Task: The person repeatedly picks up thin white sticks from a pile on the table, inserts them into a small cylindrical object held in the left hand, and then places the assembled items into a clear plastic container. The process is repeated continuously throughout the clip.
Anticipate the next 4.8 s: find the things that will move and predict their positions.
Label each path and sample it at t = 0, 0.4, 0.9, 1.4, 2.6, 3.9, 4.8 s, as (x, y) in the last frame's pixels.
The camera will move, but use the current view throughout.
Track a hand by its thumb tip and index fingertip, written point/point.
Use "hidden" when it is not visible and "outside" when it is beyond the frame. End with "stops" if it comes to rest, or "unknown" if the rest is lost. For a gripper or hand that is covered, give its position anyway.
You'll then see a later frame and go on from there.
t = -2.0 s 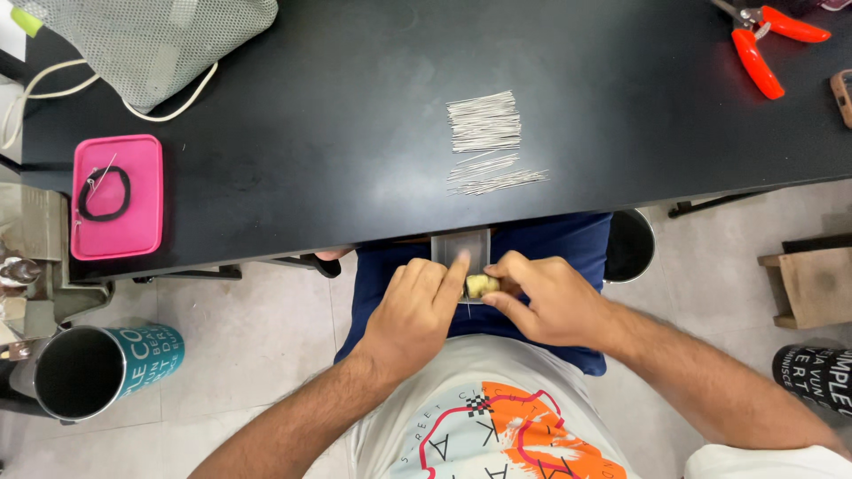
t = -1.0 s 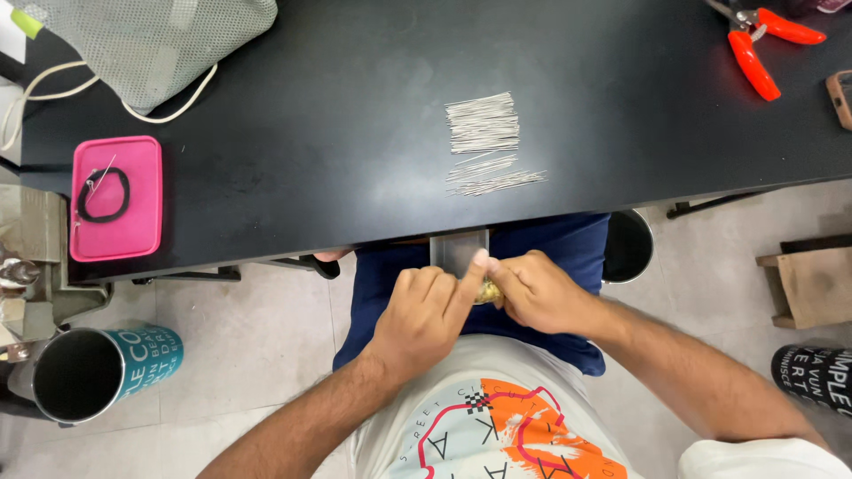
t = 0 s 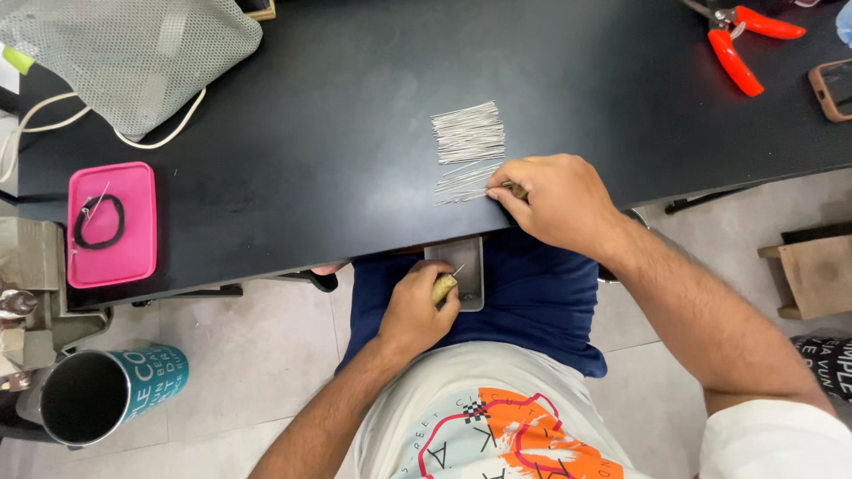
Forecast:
yellowish wooden tool with metal pin: (443, 286) (440, 312) (433, 333) (437, 339) (440, 321) hidden hidden
yellowish wooden cylindrical sleeve: (515, 190) (520, 187) hidden hidden (475, 323) (473, 302) (476, 292)
thin white wire stick: hidden (473, 196) (470, 258) (467, 339) hidden hidden hidden
left hand: (454, 290)/(450, 266) (452, 316)/(452, 273) (440, 339)/(448, 315) (455, 355)/(461, 329) (460, 324)/(461, 305) (444, 299)/(460, 273) (446, 290)/(458, 278)
right hand: (495, 193)/(493, 182) (499, 185)/(498, 186) (487, 282)/(488, 286) (475, 322)/(482, 327) (493, 328)/(485, 332) (478, 301)/(480, 284) (478, 294)/(478, 277)

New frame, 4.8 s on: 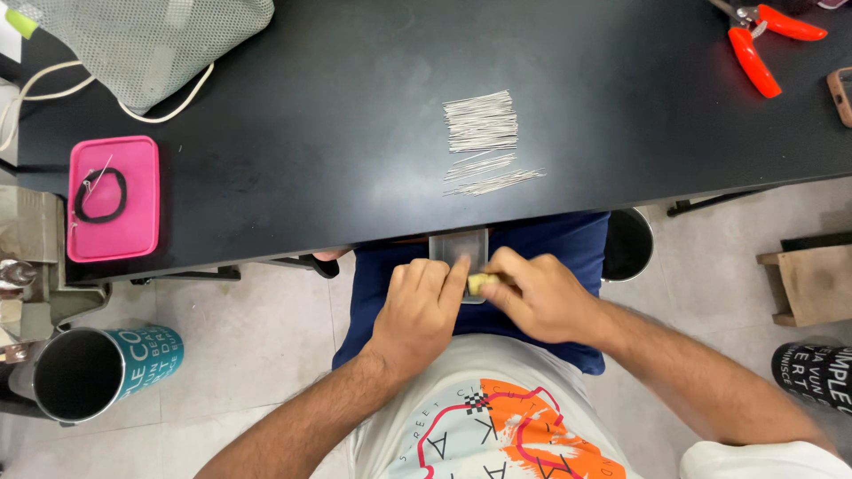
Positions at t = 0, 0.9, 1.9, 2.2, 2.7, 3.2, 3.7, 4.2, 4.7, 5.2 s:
yellowish wooden tool with metal pin: hidden hidden (437, 312) (442, 331) (440, 319) (435, 302) (448, 314) (468, 310) hidden hidden
yellowish wooden cylindrical sleeve: (482, 283) (542, 203) (538, 223) (531, 251) (518, 296) (503, 295) (481, 319) (491, 310) (485, 297) (487, 290)
thin white wire stick: hidden hidden hidden (472, 334) (469, 310) (467, 288) (468, 286) (468, 284) hidden hidden
left hand: (453, 280)/(466, 268) (461, 274)/(459, 261) (449, 311)/(454, 288) (455, 352)/(466, 325) (460, 338)/(466, 314) (456, 307)/(456, 286) (468, 323)/(468, 300) (462, 310)/(478, 306) (454, 300)/(471, 289) (457, 291)/(471, 282)
right hand: (484, 286)/(485, 269) (519, 209)/(512, 201) (499, 220)/(500, 220) (488, 320)/(483, 322) (487, 309)/(477, 305) (501, 314)/(508, 289) (498, 333)/(489, 332) (493, 269)/(514, 336) (489, 273)/(509, 317) (485, 275)/(512, 312)

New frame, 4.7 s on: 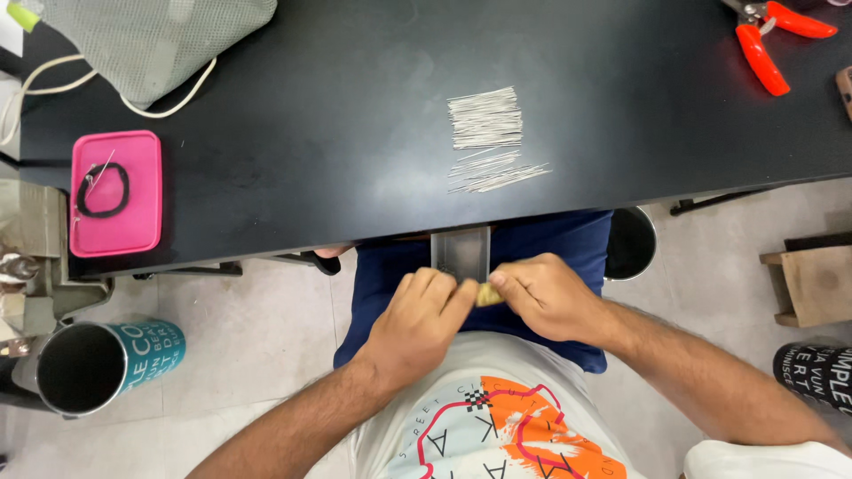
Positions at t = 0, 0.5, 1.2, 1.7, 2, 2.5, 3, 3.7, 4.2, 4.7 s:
yellowish wooden tool with metal pin: hidden hidden hidden (469, 289) (464, 290) (454, 292) (448, 342) (442, 320) (448, 307) (457, 315)
yellowish wooden cylindrical sleeve: (489, 294) (490, 287) (484, 288) (524, 253) (547, 205) (539, 177) hidden hidden (519, 297) (494, 320)
thin white wire stick: hidden hidden hidden hidden hidden (489, 187) (502, 314) (488, 292) (479, 288) hidden
left hand: (458, 297)/(475, 286) (460, 288)/(475, 279) (455, 278)/(474, 258) (479, 291)/(473, 273) (465, 267)/(465, 258) (470, 299)/(473, 271) (451, 350)/(471, 325) (449, 334)/(462, 309) (470, 314)/(468, 293) (476, 323)/(478, 300)
right hand: (493, 270)/(512, 314) (489, 273)/(515, 310) (482, 285)/(488, 272) (523, 256)/(506, 236) (523, 215)/(515, 203) (518, 177)/(517, 175) (511, 325)/(497, 322) (508, 313)/(514, 315) (513, 315)/(518, 294) (519, 330)/(509, 334)

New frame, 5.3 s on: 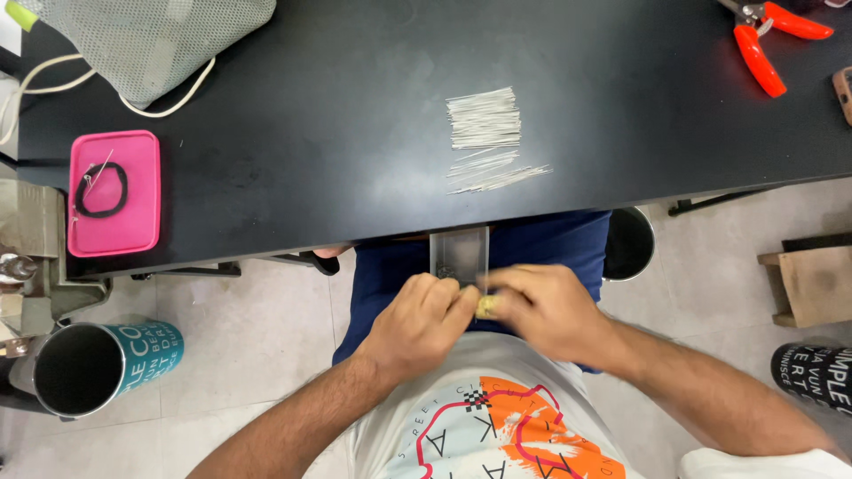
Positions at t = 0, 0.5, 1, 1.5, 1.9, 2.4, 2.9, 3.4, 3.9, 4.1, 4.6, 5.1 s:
yellowish wooden tool with metal pin: hidden hidden hidden hidden (459, 294) (451, 291) (446, 288) (440, 326) (442, 328) (433, 308) (442, 304) (451, 312)
yellowish wooden cylindrical sleeve: (489, 306) (490, 297) (487, 287) (483, 284) (481, 287) (547, 231) (528, 182) (532, 224) (538, 272) (540, 294) (509, 294) (489, 315)
thin white wire stick: hidden hidden hidden hidden hidden hidden hidden (495, 297) (494, 302) (471, 276) (473, 282) hidden
left hand: (463, 301)/(482, 291) (455, 297)/(473, 285) (456, 292)/(472, 276) (454, 287)/(468, 275) (453, 288)/(475, 257) (463, 273)/(467, 257) (461, 288)/(463, 266) (445, 330)/(456, 305) (448, 342)/(465, 316) (441, 320)/(452, 294) (461, 311)/(459, 287) (470, 319)/(472, 294)
right hand: (497, 272)/(528, 325) (483, 293)/(482, 301) (480, 297)/(476, 276) (480, 311)/(474, 270) (482, 279)/(488, 298) (550, 242)/(521, 224) (509, 178)/(509, 178) (497, 300)/(508, 318) (491, 321)/(482, 322) (499, 314)/(496, 297) (510, 309)/(517, 287) (509, 324)/(500, 323)

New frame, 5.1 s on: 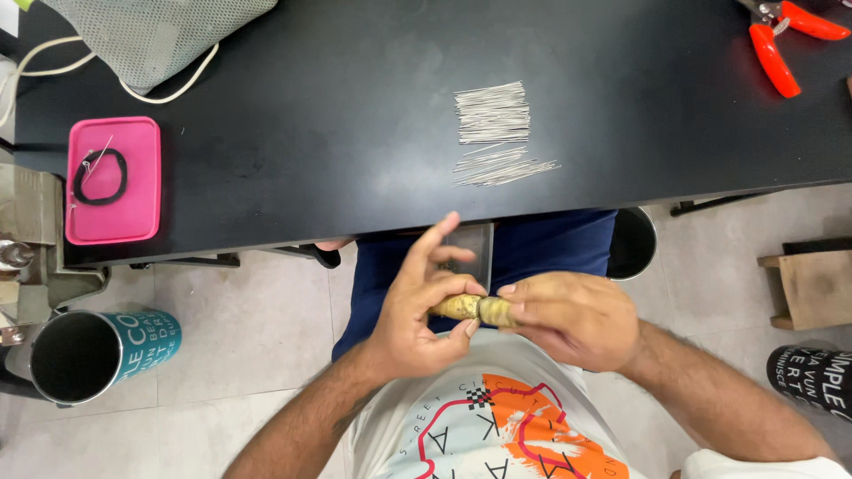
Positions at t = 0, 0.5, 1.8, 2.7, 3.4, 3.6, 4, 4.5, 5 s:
yellowish wooden tool with metal pin: (458, 307) hidden hidden (474, 286) (452, 284) (451, 288) (443, 324) (440, 314) (442, 296)
yellowish wooden cylindrical sleeve: (497, 311) (492, 302) (494, 288) (529, 249) (540, 177) (547, 174) (544, 215) (539, 276) (510, 292)
thin white wire stick: hidden hidden hidden hidden hidden (495, 182) (483, 313) (477, 296) (473, 279)
left hand: (476, 315)/(479, 291) (465, 300)/(485, 294) (458, 281)/(493, 257) (481, 288)/(476, 272) (467, 285)/(470, 265) (464, 293)/(465, 252) (451, 332)/(466, 307) (454, 332)/(467, 309) (462, 302)/(461, 282)
right hand: (516, 321)/(507, 320) (502, 278)/(524, 329) (497, 264)/(504, 304) (521, 256)/(511, 233) (523, 174)/(521, 173) (526, 170)/(522, 172) (502, 292)/(496, 297) (504, 292)/(497, 287) (510, 307)/(518, 286)

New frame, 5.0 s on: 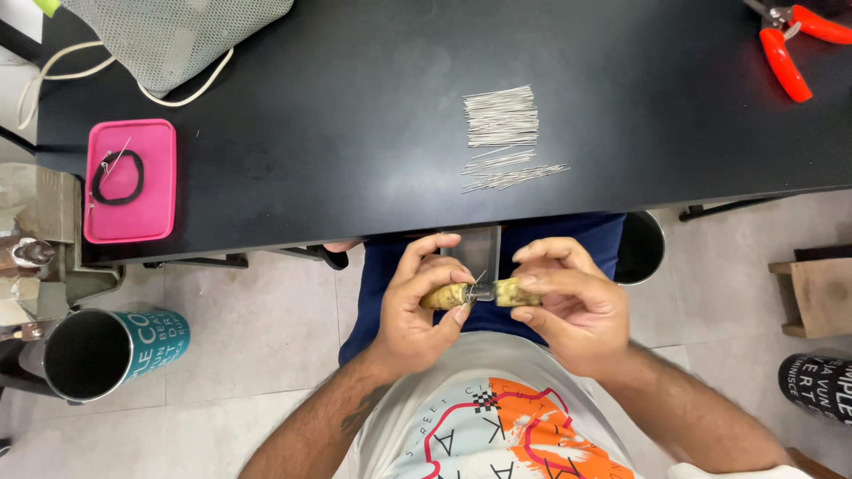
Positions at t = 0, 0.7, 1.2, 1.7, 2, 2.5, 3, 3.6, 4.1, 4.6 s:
yellowish wooden tool with metal pin: (447, 295) (480, 312) hidden hidden hidden hidden (472, 292) (466, 294) (462, 295) (457, 333)
yellowish wooden cylindrical sleeve: (515, 293) (506, 311) (491, 298) (491, 288) (503, 292) (496, 287) (493, 285) (581, 194) (554, 180) hidden
thin white wire stick: (478, 279) (489, 283) (484, 293) (479, 305) hidden hidden hidden hidden hidden hidden
thin white wire stick: hidden hidden hidden hidden hidden hidden hidden hidden (503, 188) (494, 330)
left hand: (467, 302)/(467, 282) (482, 319)/(480, 290) (459, 284)/(476, 281) (462, 281)/(474, 277) (469, 292)/(488, 283) (464, 286)/(485, 277) (467, 290)/(491, 254) (476, 273)/(472, 264) (475, 301)/(479, 271) (470, 345)/(482, 320)
right hand: (515, 308)/(523, 286) (502, 292)/(524, 322) (501, 304)/(497, 289) (493, 301)/(498, 277) (509, 268)/(511, 314) (499, 274)/(515, 315) (494, 279)/(497, 292) (568, 198)/(549, 183) (531, 175)/(533, 175) (510, 316)/(507, 317)

